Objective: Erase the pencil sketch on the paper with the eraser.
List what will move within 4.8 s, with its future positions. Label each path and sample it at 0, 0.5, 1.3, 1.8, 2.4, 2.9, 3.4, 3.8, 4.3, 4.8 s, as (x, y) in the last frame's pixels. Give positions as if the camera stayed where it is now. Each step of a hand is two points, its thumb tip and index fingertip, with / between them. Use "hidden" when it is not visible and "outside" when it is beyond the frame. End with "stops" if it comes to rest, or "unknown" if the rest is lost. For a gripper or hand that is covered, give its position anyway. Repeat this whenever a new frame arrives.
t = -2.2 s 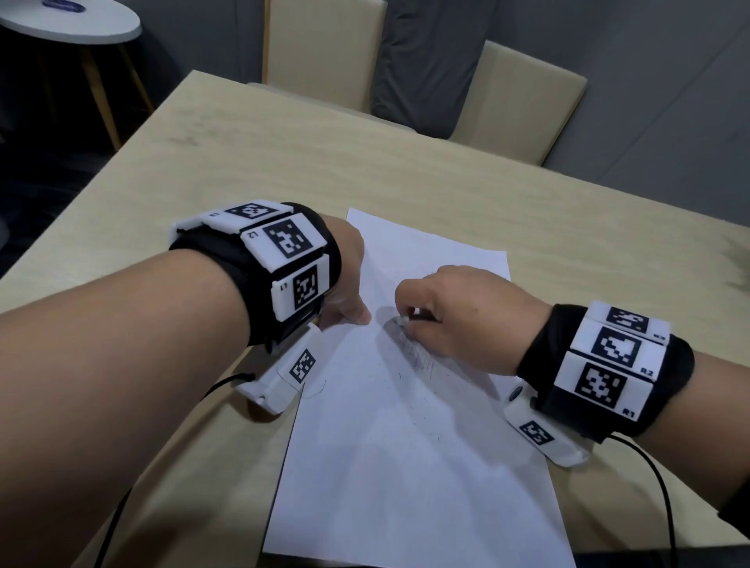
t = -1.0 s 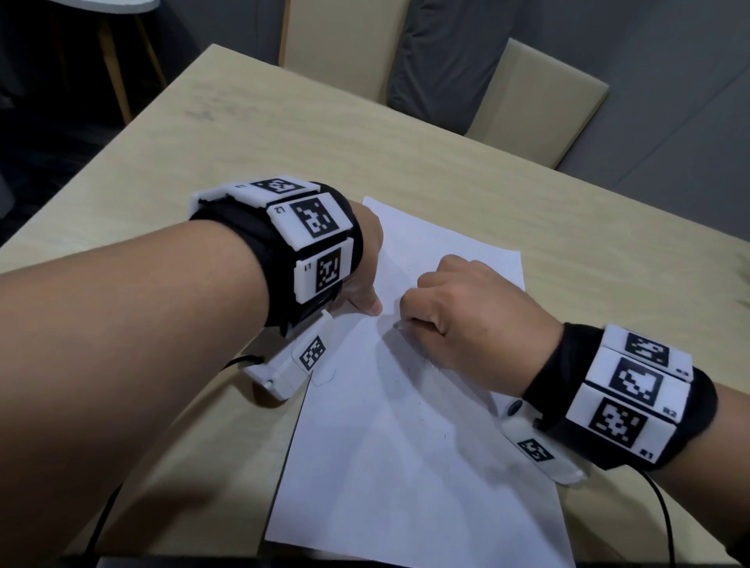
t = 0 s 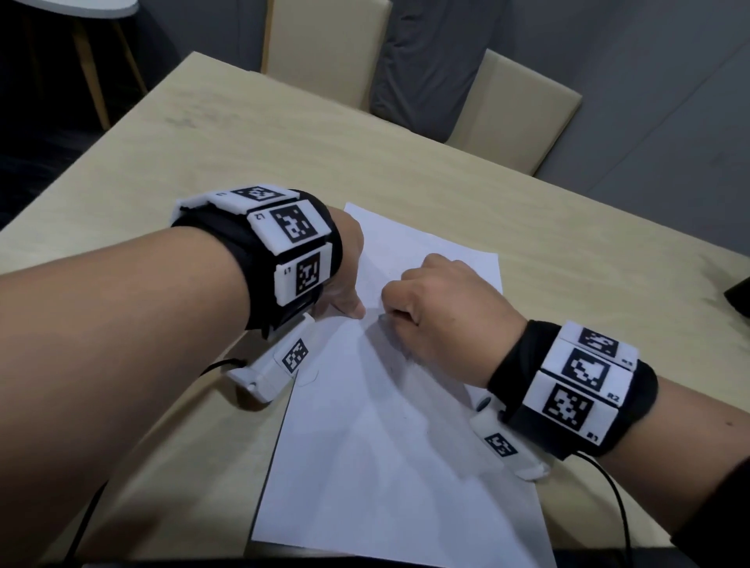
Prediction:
small white eraser: (386, 316) (406, 314) (402, 311) (391, 304) (393, 298) (407, 302) (413, 305) (404, 292) (399, 297) (415, 297)
right hand: (392, 310)/(407, 321) (410, 305)/(428, 317) (404, 302)/(417, 310) (396, 294)/(410, 303) (400, 286)/(413, 295) (421, 287)/(429, 300) (424, 295)/(428, 308) (416, 280)/(420, 293) (408, 283)/(414, 295) (430, 284)/(440, 296)

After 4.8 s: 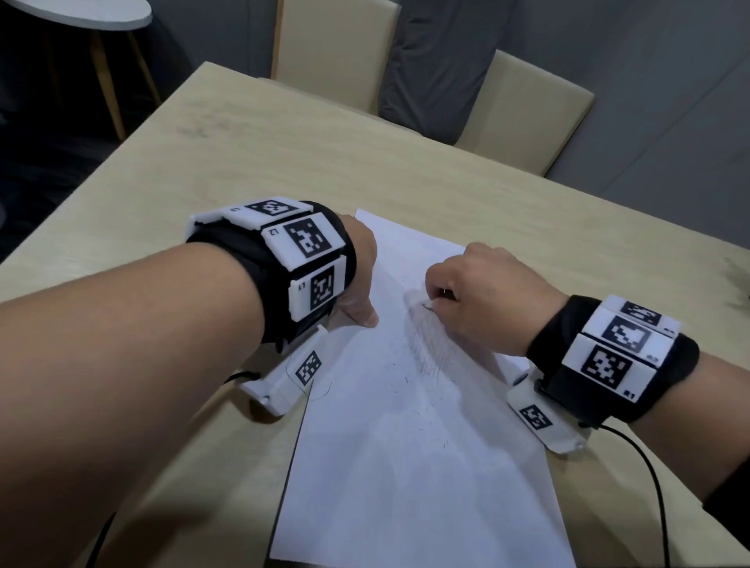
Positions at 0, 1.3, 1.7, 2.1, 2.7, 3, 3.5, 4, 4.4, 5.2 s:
small white eraser: (428, 305) (415, 296) (420, 287) (446, 307) (443, 295) (431, 285) (437, 299) (423, 280) (439, 300) (435, 298)
right hand: (443, 291)/(453, 304) (428, 280)/(430, 293) (434, 273)/(437, 286) (455, 297)/(465, 305) (451, 285)/(458, 296) (436, 274)/(442, 287) (438, 286)/(446, 297) (428, 266)/(434, 279) (446, 288)/(453, 300) (444, 289)/(444, 301)

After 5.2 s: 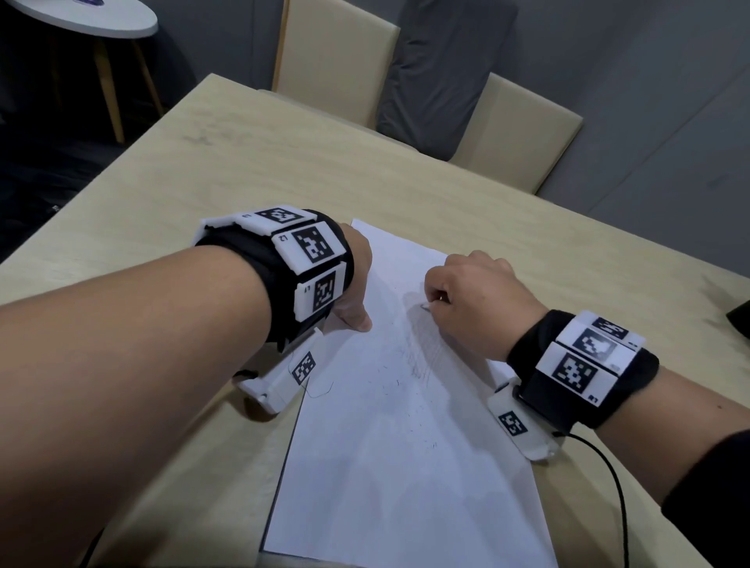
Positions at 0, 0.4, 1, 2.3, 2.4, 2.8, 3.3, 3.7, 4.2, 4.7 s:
small white eraser: (427, 306) (417, 323) (421, 323) (443, 316) (427, 327) (427, 327) (448, 283) (430, 321) (437, 319) (439, 319)
right hand: (435, 297)/(434, 309) (428, 309)/(426, 320) (428, 311)/(429, 321) (451, 306)/(450, 316) (437, 315)/(437, 325) (436, 317)/(436, 325) (463, 278)/(463, 290) (439, 310)/(435, 320) (442, 312)/(448, 319) (450, 306)/(455, 320)

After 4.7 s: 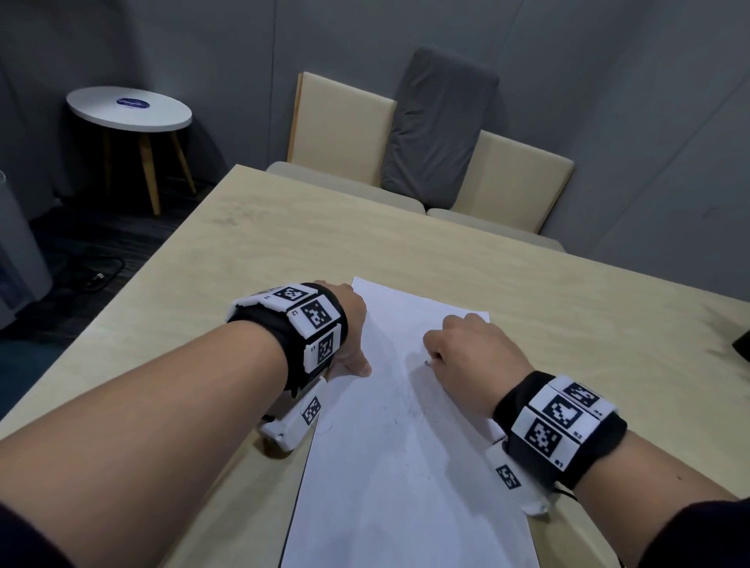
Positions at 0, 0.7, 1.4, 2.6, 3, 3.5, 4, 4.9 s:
small white eraser: (430, 363) (412, 373) (422, 361) (437, 364) (434, 361) (434, 366) (413, 377) (417, 372)
right hand: (439, 351)/(444, 363) (418, 360)/(427, 371) (433, 351)/(426, 359) (439, 352)/(441, 359) (435, 353)/(442, 362) (437, 357)/(440, 365) (418, 364)/(422, 374) (420, 363)/(422, 372)

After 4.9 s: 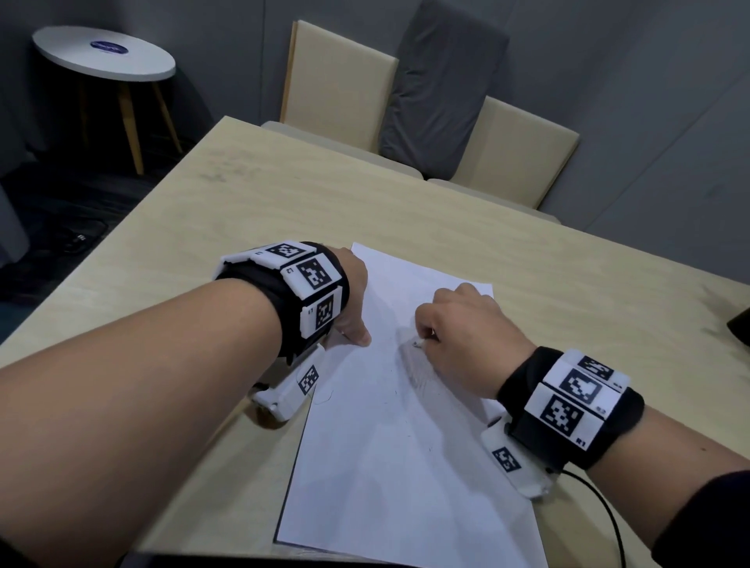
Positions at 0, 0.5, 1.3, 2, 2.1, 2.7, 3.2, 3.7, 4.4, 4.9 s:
small white eraser: (420, 343) (421, 346) (428, 345) (448, 336) (426, 343) (449, 335) (424, 350) (399, 365) (409, 364) (412, 369)
right hand: (423, 334)/(425, 343) (420, 334)/(424, 343) (435, 334)/(435, 342) (456, 327)/(454, 334) (431, 334)/(433, 342) (454, 327)/(456, 334) (422, 340)/(431, 348) (402, 354)/(408, 361) (409, 352)/(418, 361) (411, 355)/(421, 362)

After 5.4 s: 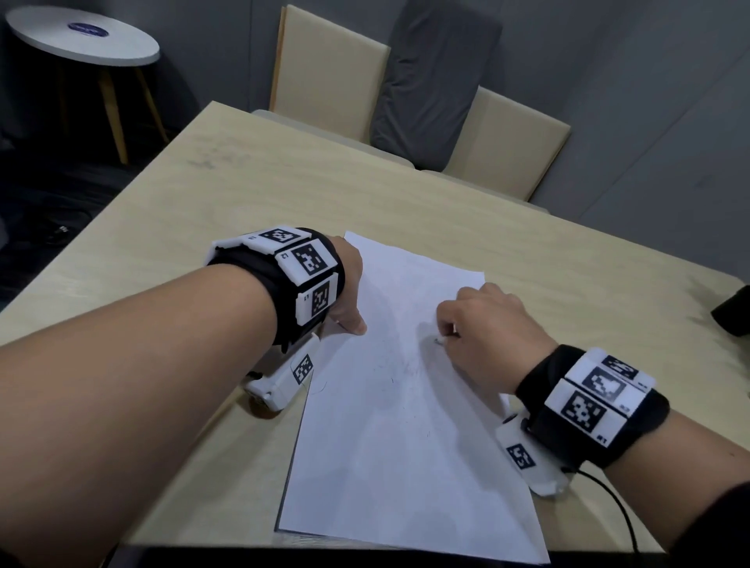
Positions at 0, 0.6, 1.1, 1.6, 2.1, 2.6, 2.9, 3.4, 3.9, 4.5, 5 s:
small white eraser: (441, 340) (399, 363) (405, 360) (439, 346) (440, 348) (399, 363) (429, 347) (395, 371) (425, 360) (418, 362) (404, 379)
right hand: (446, 333)/(448, 339) (400, 351)/(408, 360) (403, 345)/(413, 353) (442, 336)/(445, 344) (441, 336)/(444, 344) (398, 351)/(406, 358) (430, 336)/(434, 345) (398, 358)/(405, 366) (427, 347)/(432, 356) (421, 351)/(423, 360) (407, 364)/(411, 374)

